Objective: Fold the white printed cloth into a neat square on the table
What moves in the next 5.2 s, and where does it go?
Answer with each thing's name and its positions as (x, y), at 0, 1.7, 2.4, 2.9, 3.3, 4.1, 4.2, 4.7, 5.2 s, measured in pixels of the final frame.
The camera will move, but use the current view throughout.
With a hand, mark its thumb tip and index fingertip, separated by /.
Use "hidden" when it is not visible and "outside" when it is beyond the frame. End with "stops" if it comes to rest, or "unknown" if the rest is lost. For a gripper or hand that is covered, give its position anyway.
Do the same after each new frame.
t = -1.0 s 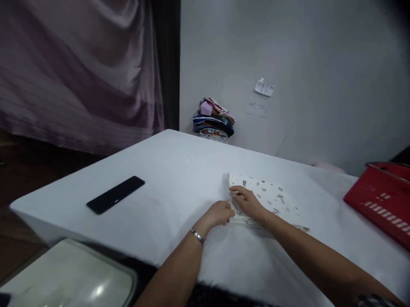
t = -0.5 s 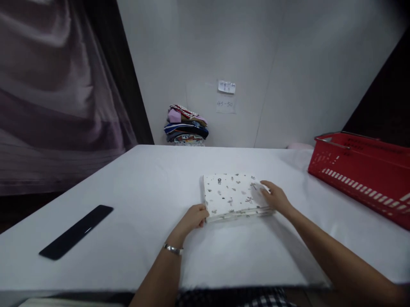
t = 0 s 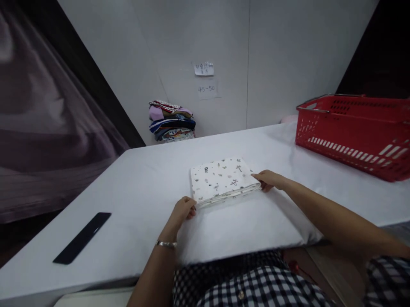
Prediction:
white printed cloth: (224, 180) hidden (246, 177) (245, 177) (244, 176) (244, 176) (245, 176) (242, 178) (241, 175)
left hand: (195, 202)/(194, 204) (224, 202)/(225, 205) (209, 182)/(213, 179) (209, 184)/(211, 178) (210, 183)/(213, 178) (207, 184)/(209, 181) (207, 185)/(210, 181) (208, 187)/(212, 179) (208, 187)/(213, 184)

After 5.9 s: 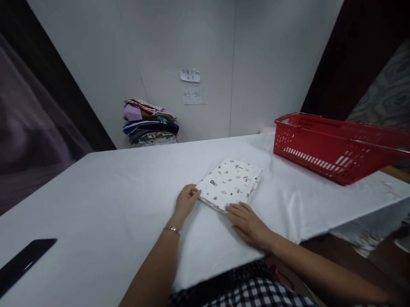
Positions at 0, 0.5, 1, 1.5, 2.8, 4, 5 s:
white printed cloth: (229, 184) (231, 186) (224, 186) (222, 183) (223, 182) (220, 183) (223, 190)
left hand: (199, 191)/(198, 193) (202, 185)/(199, 180) (197, 183)/(194, 178) (231, 209)/(229, 205) (230, 208)/(229, 210) (249, 222)/(238, 195) (215, 190)/(204, 180)
right hand: (236, 226)/(225, 216) (243, 217)/(237, 210) (236, 220)/(224, 209) (247, 187)/(241, 187) (250, 186)/(243, 185) (229, 175)/(230, 167) (216, 172)/(217, 163)

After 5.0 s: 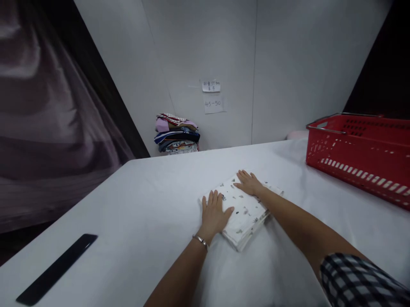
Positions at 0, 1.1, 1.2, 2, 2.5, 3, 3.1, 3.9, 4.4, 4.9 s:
white printed cloth: (242, 207) (237, 203) (236, 203) (236, 208) (236, 208) (235, 206) (235, 206) (235, 209) (236, 209) (231, 212)
left hand: (232, 208)/(221, 194) (206, 192)/(197, 183) (202, 192)/(195, 188) (206, 218)/(203, 221) (204, 209)/(202, 215) (201, 207)/(200, 213) (201, 203)/(199, 210) (207, 225)/(200, 232) (204, 224)/(199, 229) (219, 240)/(220, 236)
right hand: (235, 185)/(236, 175) (261, 198)/(267, 201) (261, 199)/(267, 201) (262, 200)/(268, 201) (261, 200)/(267, 202) (261, 200)/(267, 201) (261, 200)/(267, 201) (263, 200)/(267, 203) (269, 201)/(269, 202) (264, 227)/(258, 219)

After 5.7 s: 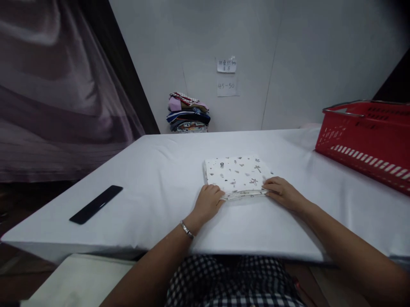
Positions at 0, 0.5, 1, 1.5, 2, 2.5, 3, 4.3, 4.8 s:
left hand: (224, 200)/(225, 197) (226, 195)/(228, 191) stops
right hand: (267, 193)/(261, 189) (285, 177)/(284, 183) (281, 179)/(280, 185) (275, 186)/(273, 178) (280, 186)/(276, 180) (277, 185)/(276, 179) (277, 186)/(276, 180) (281, 186)/(278, 185) (280, 186)/(281, 188)

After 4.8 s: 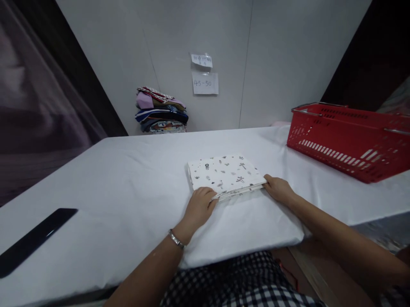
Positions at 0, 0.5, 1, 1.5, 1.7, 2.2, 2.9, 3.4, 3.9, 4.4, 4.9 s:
left hand: (216, 200)/(219, 197) (216, 201)/(219, 198) (209, 195)/(210, 193) (195, 175)/(191, 182) (194, 176)/(192, 182) (193, 177)/(191, 183) (198, 189)/(189, 198) stops
right hand: (264, 183)/(265, 183) (242, 184)/(241, 172) (238, 181)/(235, 172) (225, 192)/(222, 181) (225, 192)/(221, 181) (225, 192)/(221, 181) (221, 197)/(215, 188) (203, 202)/(202, 203) (201, 207)/(199, 206) (202, 210)/(199, 205) (204, 204)/(201, 204)

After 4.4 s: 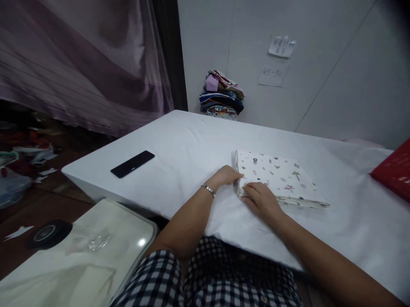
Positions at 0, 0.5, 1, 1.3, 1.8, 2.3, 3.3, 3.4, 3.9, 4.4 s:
white printed cloth: (275, 177) (275, 178) (275, 177) (277, 178) (276, 178) (275, 177) (278, 176) (272, 177) (267, 180) (272, 178)
left hand: (244, 177)/(235, 182) (244, 177)/(235, 182) (243, 178)/(235, 182) (240, 169)/(234, 178) (234, 156)/(240, 148) (234, 153)/(239, 151) (254, 169)/(252, 160) (254, 169)/(253, 160) unknown
right hand: (244, 197)/(242, 191) (248, 192)/(244, 190) (244, 200)/(243, 192) (248, 198)/(242, 191) (250, 196)/(243, 189) (250, 193)/(242, 188) (267, 190)/(259, 179) (291, 171)/(282, 164) (291, 155)/(293, 162) (297, 156)/(297, 159)

